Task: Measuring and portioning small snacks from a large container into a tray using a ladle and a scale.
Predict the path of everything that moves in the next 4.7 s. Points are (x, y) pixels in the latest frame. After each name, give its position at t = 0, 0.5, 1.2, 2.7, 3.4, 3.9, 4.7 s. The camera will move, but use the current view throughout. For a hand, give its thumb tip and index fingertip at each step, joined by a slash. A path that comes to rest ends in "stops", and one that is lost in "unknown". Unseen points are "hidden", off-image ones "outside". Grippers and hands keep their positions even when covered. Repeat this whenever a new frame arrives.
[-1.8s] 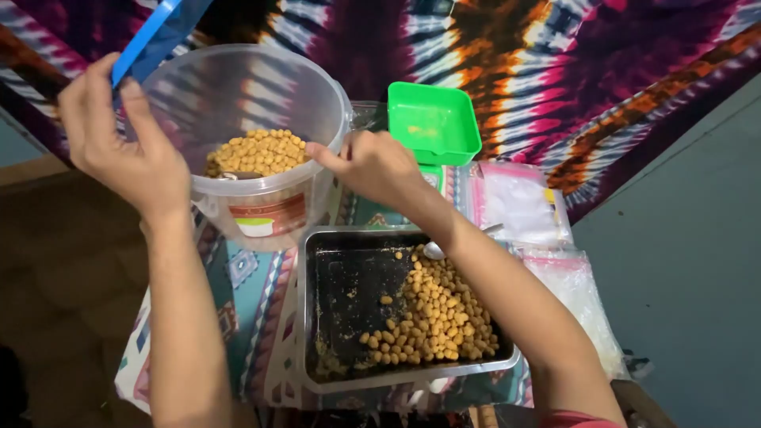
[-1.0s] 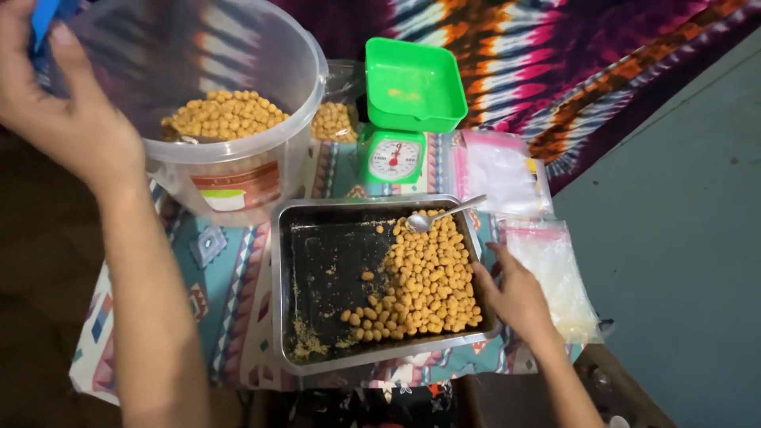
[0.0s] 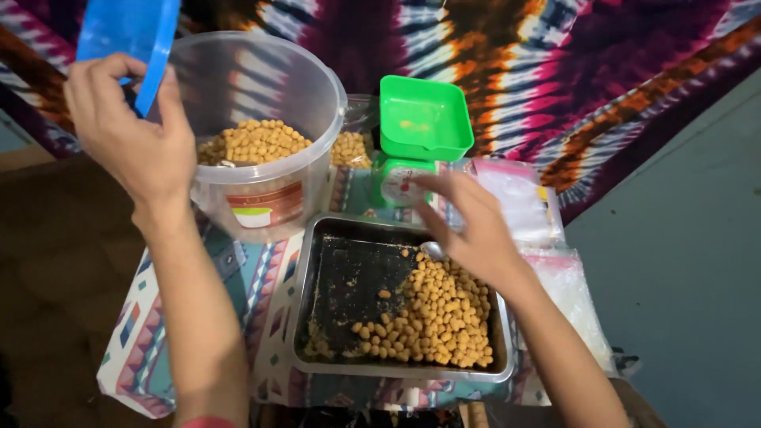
round blue plastic lid: (131, 30) (141, 10) (120, 10) (149, 39) (147, 53) (149, 56) (181, 54)
long metal ladle: (224, 164) (229, 166) (262, 42) (291, 107) (300, 97) (331, 77) (394, 64)
left hand: (160, 64)/(140, 77) (172, 49)/(150, 68) (150, 49)/(134, 74) (191, 59)/(164, 81) (197, 69)/(173, 82) (203, 76)/(179, 88) (234, 92)/(205, 95)
right hand: (419, 207)/(412, 184) (248, 182)/(228, 184) outside/(290, 8) (253, 98)/(281, 130) (304, 75)/(304, 88) (387, 24)/(386, 44) (482, 21)/(477, 36)

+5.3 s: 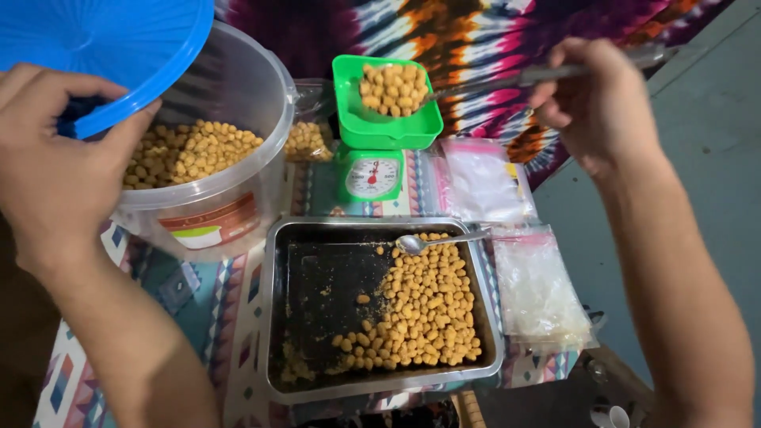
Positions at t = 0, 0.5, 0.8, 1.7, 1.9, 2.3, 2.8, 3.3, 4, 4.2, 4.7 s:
round blue plastic lid: (86, 38) (87, 32) (71, 26) (52, 28) (51, 32) (46, 30) (52, 28) (67, 33) (80, 36) (46, 38) (57, 36)
long metal ladle: (499, 83) (492, 93) (502, 50) (208, 105) (228, 95) (231, 104) (214, 109) (214, 110) (293, 91) (318, 69) (446, 46)
left hand: (144, 93)/(118, 97) (142, 89)/(113, 97) (120, 79)/(87, 85) (127, 61)/(89, 77) (121, 52)/(85, 70) (113, 53)/(83, 70) (109, 54)/(81, 75) (123, 67)/(93, 79) (146, 83)/(111, 87) (131, 72)/(95, 81) (126, 75)/(95, 79)
right hand: (565, 52)/(559, 66) (515, 106)/(507, 116) (548, 73)/(527, 72) (183, 105)/(207, 107) (208, 93)/(222, 102) (210, 80)/(218, 118) (195, 76)/(191, 115) (204, 58)/(201, 91) (334, 48)/(332, 58) (363, 26)/(355, 36) (543, 5)/(527, 6)

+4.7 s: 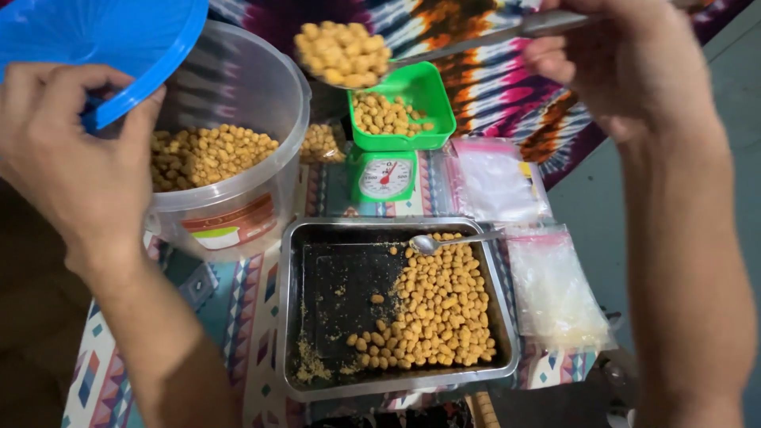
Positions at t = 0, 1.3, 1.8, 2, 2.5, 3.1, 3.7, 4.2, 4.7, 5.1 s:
round blue plastic lid: (88, 45) (74, 34) (85, 28) (97, 30) (97, 31) (95, 26) (94, 35) (75, 44) stops
long metal ladle: (464, 46) (387, 87) (229, 117) (242, 131) (238, 115) (224, 112) (232, 116) (281, 99) (315, 74) (379, 44)
left hand: (151, 81)/(123, 86) (132, 69)/(91, 85) (125, 70)/(97, 82) (138, 70)/(112, 80) (138, 63)/(113, 77) (142, 68)/(112, 74) (149, 71)/(122, 76) (136, 65)/(106, 74) (148, 66)/(120, 79) (153, 73)/(125, 78)
right hand: (564, 2)/(547, 4) (453, 97)/(434, 93) (229, 116)/(231, 137) (243, 141)/(257, 157) (205, 91)/(214, 120) (209, 107)/(218, 135) (211, 76)/(216, 108) (299, 37)/(291, 66) outside/(349, 31) outside

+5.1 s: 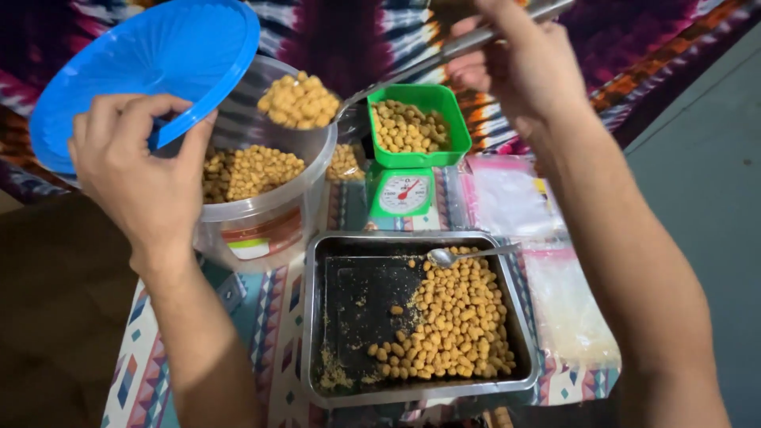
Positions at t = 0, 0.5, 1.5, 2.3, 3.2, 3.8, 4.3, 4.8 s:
round blue plastic lid: (149, 81) (157, 81) (146, 76) (151, 76) (151, 81) (145, 77) (145, 77) (169, 83)
long metal ladle: (404, 74) (523, 87) (479, 101) (271, 163) (267, 140) (308, 120) (412, 67) (544, 83)
left hand: (208, 102)/(185, 107) (205, 99)/(183, 106) (192, 94)/(166, 100) (189, 90)/(169, 106) (201, 95)/(177, 106) (193, 89)/(163, 102) (188, 87)/(159, 106) (194, 99)/(177, 108)
right hand: (476, 1)/(456, 31) (590, 45)/(566, 72) (533, 115)/(516, 107) (270, 164)/(284, 185) (254, 98)/(260, 128) (335, 78)/(332, 97) (510, 21)/(480, 37) (607, 40)/(603, 52)

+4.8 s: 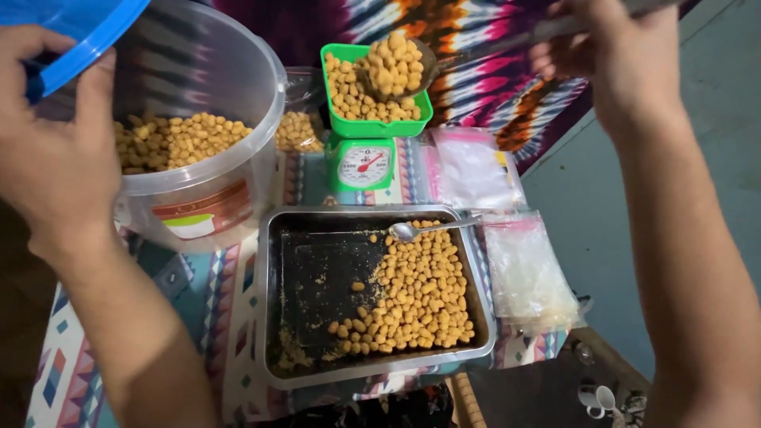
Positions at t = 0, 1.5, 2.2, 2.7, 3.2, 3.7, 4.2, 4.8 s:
round blue plastic lid: (57, 21) (110, 36) (120, 45) stops
long metal ladle: (505, 45) (271, 93) stops
square green scale bowl: (376, 92) (376, 92) (374, 91) (386, 78) (373, 204) (368, 217) (362, 223) (371, 232)
left hand: (96, 45)/(72, 55) (154, 98)/(119, 92) (188, 125)/(151, 117) (188, 123)/(155, 119) (190, 122)/(158, 117) stops
right hand: outside/(566, 11) (265, 64)/(267, 91) (417, 84)/(404, 102) (433, 85)/(412, 101) (418, 214)/(396, 208) (407, 235)/(398, 203) (402, 235)/(393, 198) (396, 249)/(395, 209)

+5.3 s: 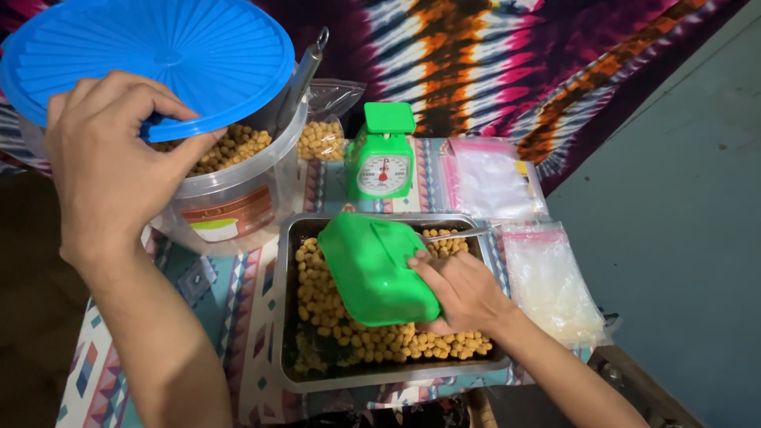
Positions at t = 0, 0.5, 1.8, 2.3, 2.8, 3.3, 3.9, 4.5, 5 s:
round blue plastic lid: (152, 59) (153, 59) (144, 57) (119, 38) (97, 32) (110, 32) (113, 29) (99, 34) (97, 42)
long metal ladle: (293, 101) (293, 101) (293, 101) (256, 102) (226, 112) (226, 123) (210, 130) (249, 104) (261, 103)
square green scale bowl: (378, 269) (409, 225) (387, 97) stops
left hand: (219, 127)/(188, 125) (220, 127)/(187, 123) (212, 117)/(177, 112) (164, 79)/(133, 89) (150, 70)/(143, 48) (158, 80)/(157, 57) (160, 78)/(160, 58) (154, 73)/(151, 56) (157, 76)/(153, 56)
right hand: (417, 328)/(416, 263) (446, 260)/(446, 220) (475, 94)/(483, 84) (251, 93)/(257, 71) (222, 119)/(209, 110) (211, 139)/(207, 135) (197, 139)/(199, 136) (224, 56)/(241, 88) (239, 51)/(253, 75)

